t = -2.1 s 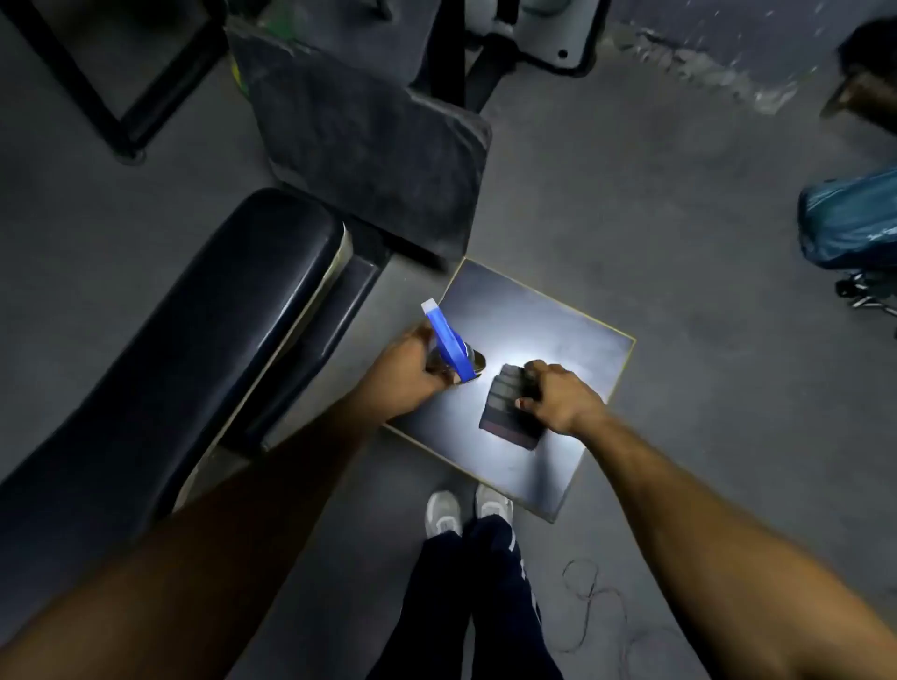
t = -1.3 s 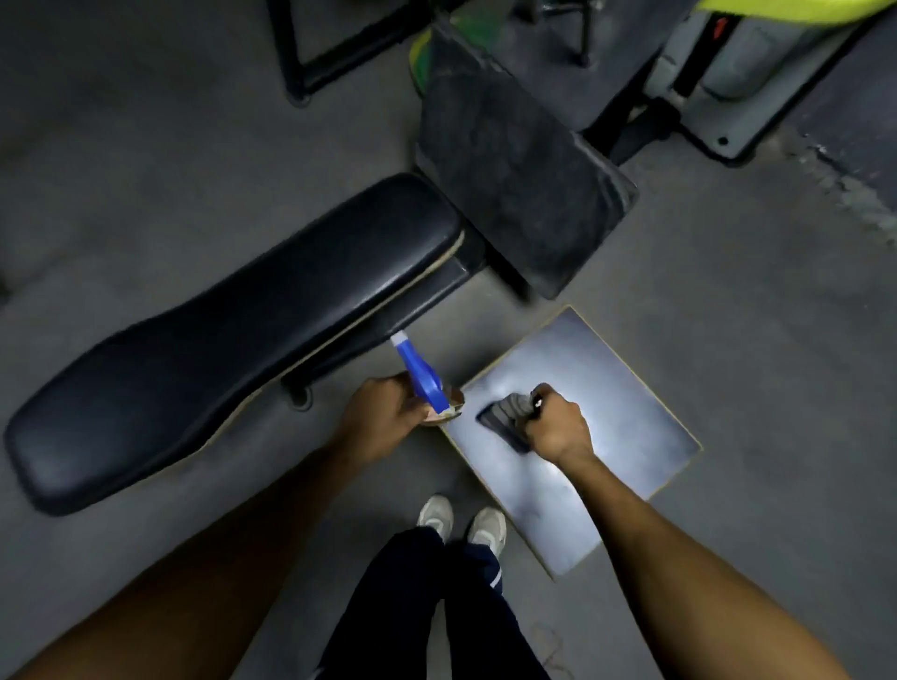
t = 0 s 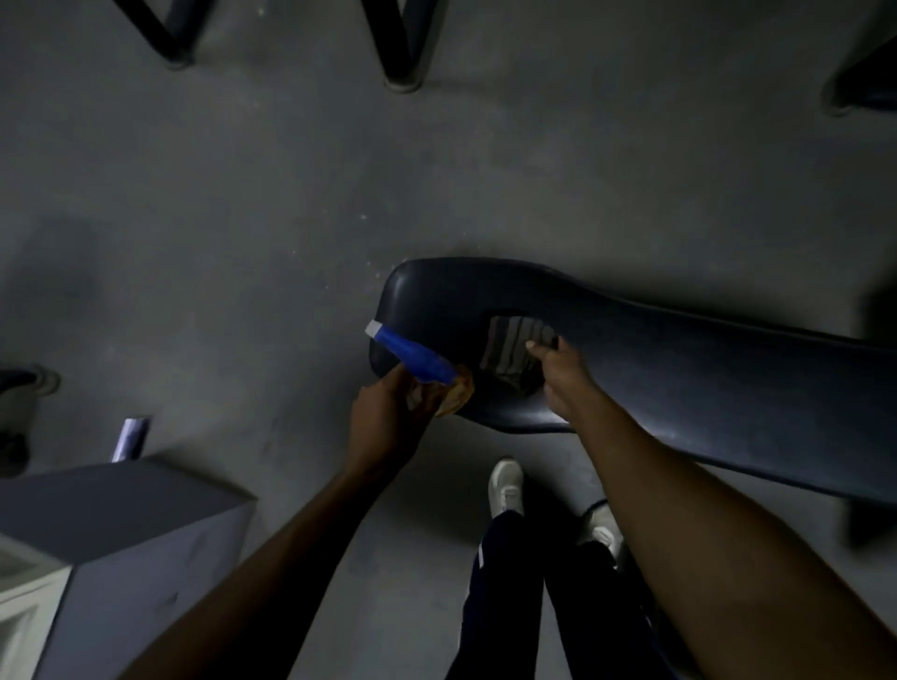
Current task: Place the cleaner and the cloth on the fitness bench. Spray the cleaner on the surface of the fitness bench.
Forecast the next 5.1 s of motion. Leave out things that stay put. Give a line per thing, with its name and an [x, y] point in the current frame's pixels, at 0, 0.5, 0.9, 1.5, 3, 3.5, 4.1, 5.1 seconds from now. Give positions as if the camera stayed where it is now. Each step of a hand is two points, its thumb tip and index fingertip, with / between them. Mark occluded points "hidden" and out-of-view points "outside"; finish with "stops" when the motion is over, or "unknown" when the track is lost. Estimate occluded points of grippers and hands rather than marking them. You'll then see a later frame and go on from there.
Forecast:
spray bottle with blue nozzle: [435, 377] [498, 368] [754, 437] outside [885, 532] [884, 557] [817, 569] [782, 534]
left hand: [439, 388]/[431, 380] [506, 379]/[500, 363] [729, 465]/[745, 430] outside [842, 459]/[868, 405] [845, 461]/[868, 405] [799, 446]/[822, 388] [746, 431]/[763, 370]
right hand: [525, 344]/[533, 330] [549, 369]/[563, 328] [729, 393]/[759, 347] outside outside outside [845, 538]/[850, 543] [782, 497]/[791, 498]

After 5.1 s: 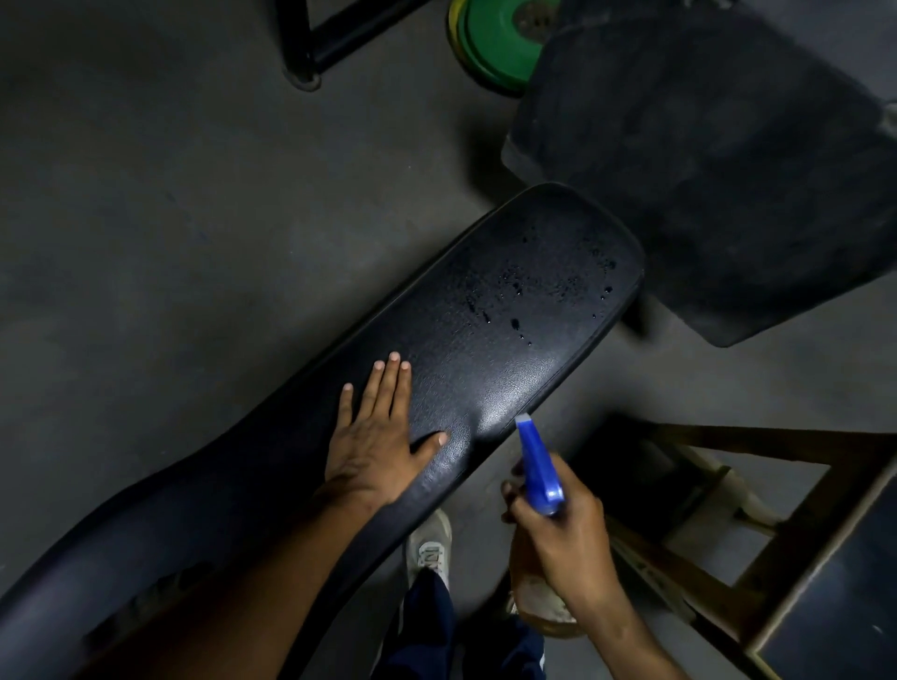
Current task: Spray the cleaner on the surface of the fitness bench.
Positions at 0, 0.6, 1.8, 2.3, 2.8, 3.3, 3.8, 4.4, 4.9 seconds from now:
spray bottle with blue nozzle: [541, 527] [546, 585] [512, 640] [538, 649] [460, 643] [413, 671] outside outside outside
left hand: [443, 431]/[398, 362] [430, 463]/[385, 396] [382, 557]/[330, 495] [380, 568]/[325, 504] [342, 592]/[290, 529] [317, 617]/[261, 551] [264, 638]/[198, 574] outside outside
right hand: [507, 488]/[516, 474] [500, 544]/[513, 524] [461, 619]/[473, 598] [486, 622]/[500, 592] [412, 583]/[421, 572] [361, 636]/[374, 614] [282, 655]/[293, 621] outside outside

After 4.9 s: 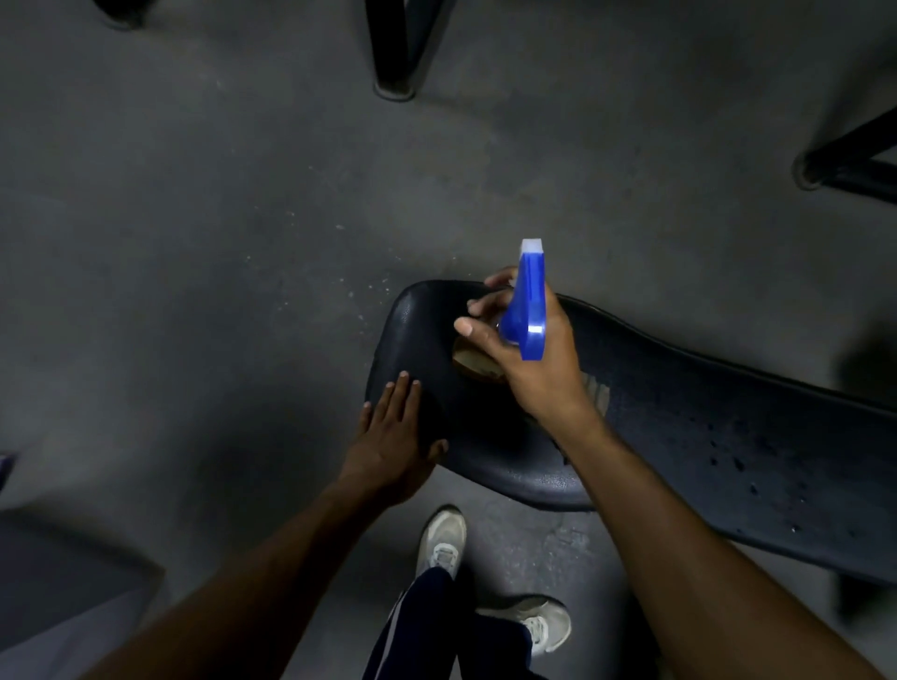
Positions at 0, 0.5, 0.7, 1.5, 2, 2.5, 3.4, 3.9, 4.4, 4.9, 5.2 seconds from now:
spray bottle with blue nozzle: [505, 328] [505, 322] [508, 319] [495, 326] [508, 345] [511, 345] [483, 345] [506, 342] stops
left hand: [445, 436]/[413, 375] [447, 429]/[416, 365] [447, 427]/[416, 363] [486, 415]/[457, 335] [489, 433]/[463, 350] [486, 425]/[452, 341] [496, 438]/[474, 350] [488, 432]/[454, 344] [481, 431]/[454, 346] [480, 423]/[449, 337] [476, 420]/[446, 332]
right hand: [462, 324]/[489, 289] [472, 344]/[505, 285] [478, 346]/[511, 289] [498, 362]/[483, 325] [463, 360]/[490, 339] [467, 381]/[510, 297] [492, 382]/[479, 336] [471, 387]/[492, 301] [494, 370]/[498, 313] [481, 381]/[486, 327] [478, 380]/[490, 322]

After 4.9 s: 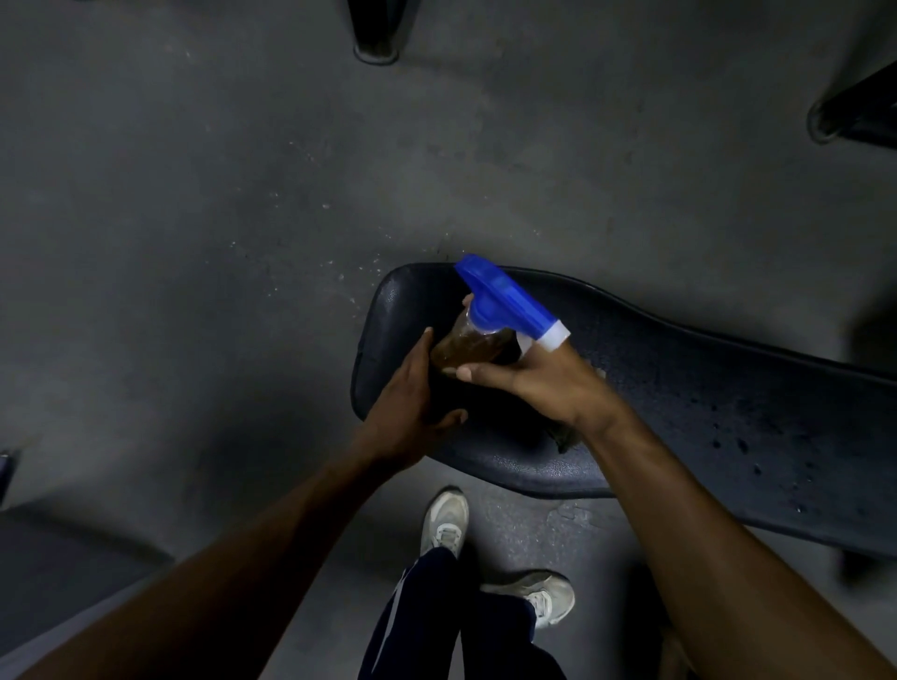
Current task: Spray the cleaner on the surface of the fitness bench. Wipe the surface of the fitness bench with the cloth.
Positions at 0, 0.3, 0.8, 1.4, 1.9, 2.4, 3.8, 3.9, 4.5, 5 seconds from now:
spray bottle with blue nozzle: [484, 325] [486, 329] [469, 340] stops
folded striped cloth: [566, 433] [566, 433] [546, 383] [632, 455] outside outside outside outside outside outside
left hand: [469, 416]/[433, 326] [465, 413]/[430, 321] [456, 429]/[413, 348] [549, 502]/[514, 420] [848, 566]/[844, 467] outside outside outside outside outside
right hand: [465, 376]/[470, 317] [461, 376]/[473, 311] [553, 388]/[569, 336] [629, 466]/[634, 453] outside outside outside outside outside outside

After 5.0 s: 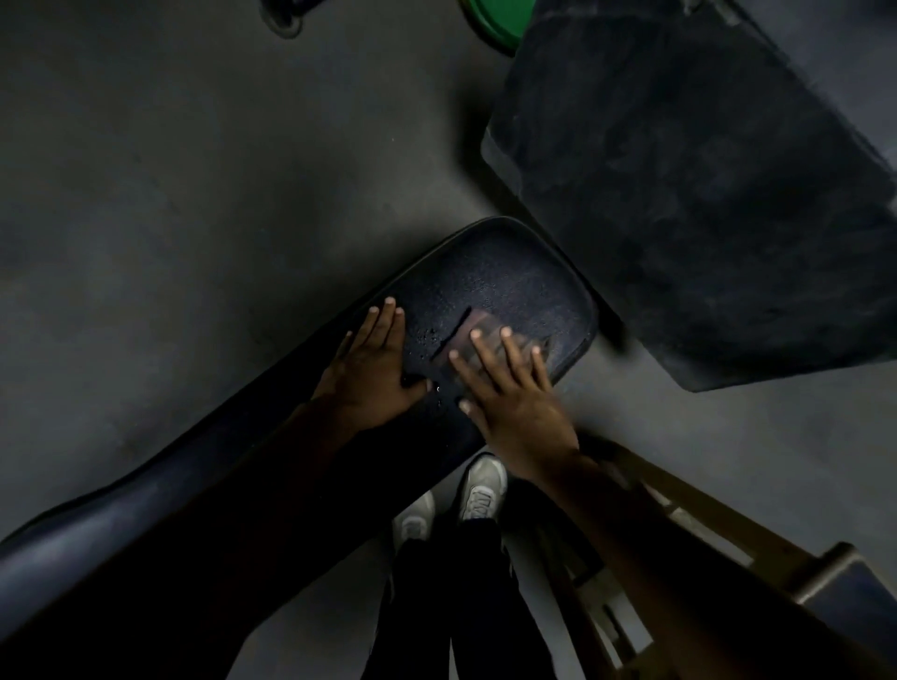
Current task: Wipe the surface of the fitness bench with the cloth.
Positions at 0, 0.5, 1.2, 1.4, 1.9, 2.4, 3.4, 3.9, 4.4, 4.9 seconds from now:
folded striped cloth: [486, 351] [469, 328] [366, 344] [400, 415] [420, 429] [478, 303] [426, 332] [381, 481] [298, 473] [313, 380]
left hand: [430, 381]/[395, 305] [375, 415]/[326, 346] [321, 440]/[281, 369] [313, 448]/[278, 374] [316, 460]/[278, 382] [324, 465]/[280, 384] [318, 449]/[272, 387] [277, 522]/[224, 463] [240, 559]/[172, 510] [232, 563]/[167, 519]
right hand: [468, 400]/[462, 352] [433, 368]/[445, 318] [346, 388]/[346, 338] [390, 461]/[385, 411] [402, 472]/[409, 420] [445, 321]/[467, 282] [400, 370]/[414, 320] [382, 545]/[366, 488] [289, 542]/[284, 476] [306, 423]/[300, 370]

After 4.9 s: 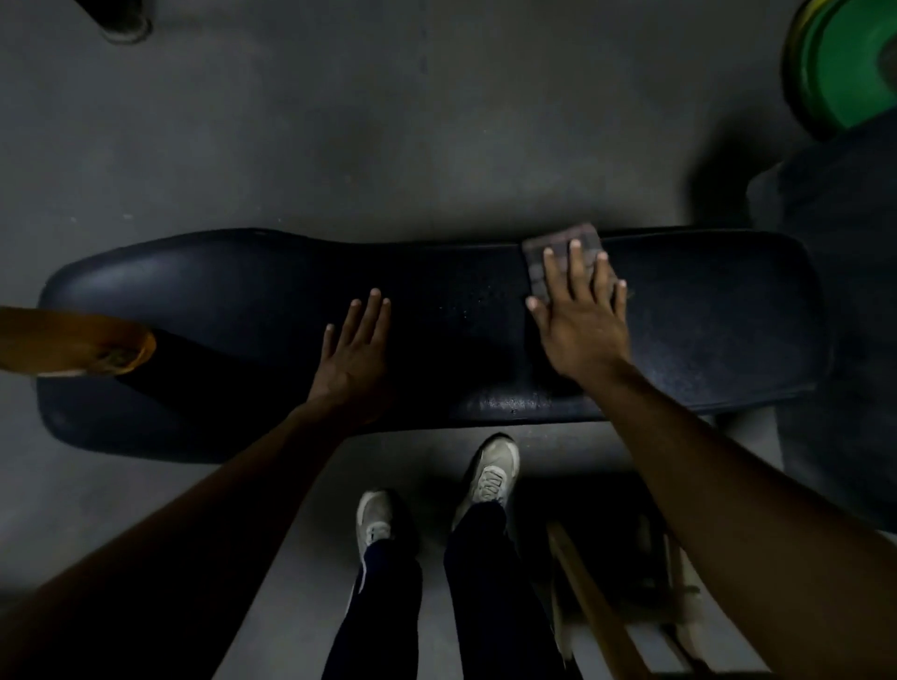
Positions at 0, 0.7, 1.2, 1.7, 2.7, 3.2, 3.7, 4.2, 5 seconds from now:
folded striped cloth: [566, 266] [559, 308] [431, 375] [477, 368] [396, 355] [338, 323] [498, 352] [637, 341] [654, 367]
left hand: [407, 367]/[381, 297] [383, 377]/[365, 305] [360, 392]/[354, 319] [364, 403]/[347, 327] [336, 416]/[309, 349] [314, 411]/[298, 358] [371, 417]/[344, 346] [454, 415]/[443, 337] [417, 414]/[400, 337]
right hand: [535, 298]/[554, 253] [523, 334]/[552, 291] [400, 427]/[419, 372] [423, 408]/[463, 356] [397, 406]/[381, 357] [337, 377]/[315, 329] [495, 399]/[495, 353] [672, 349]/[662, 337] [538, 400]/[570, 373]

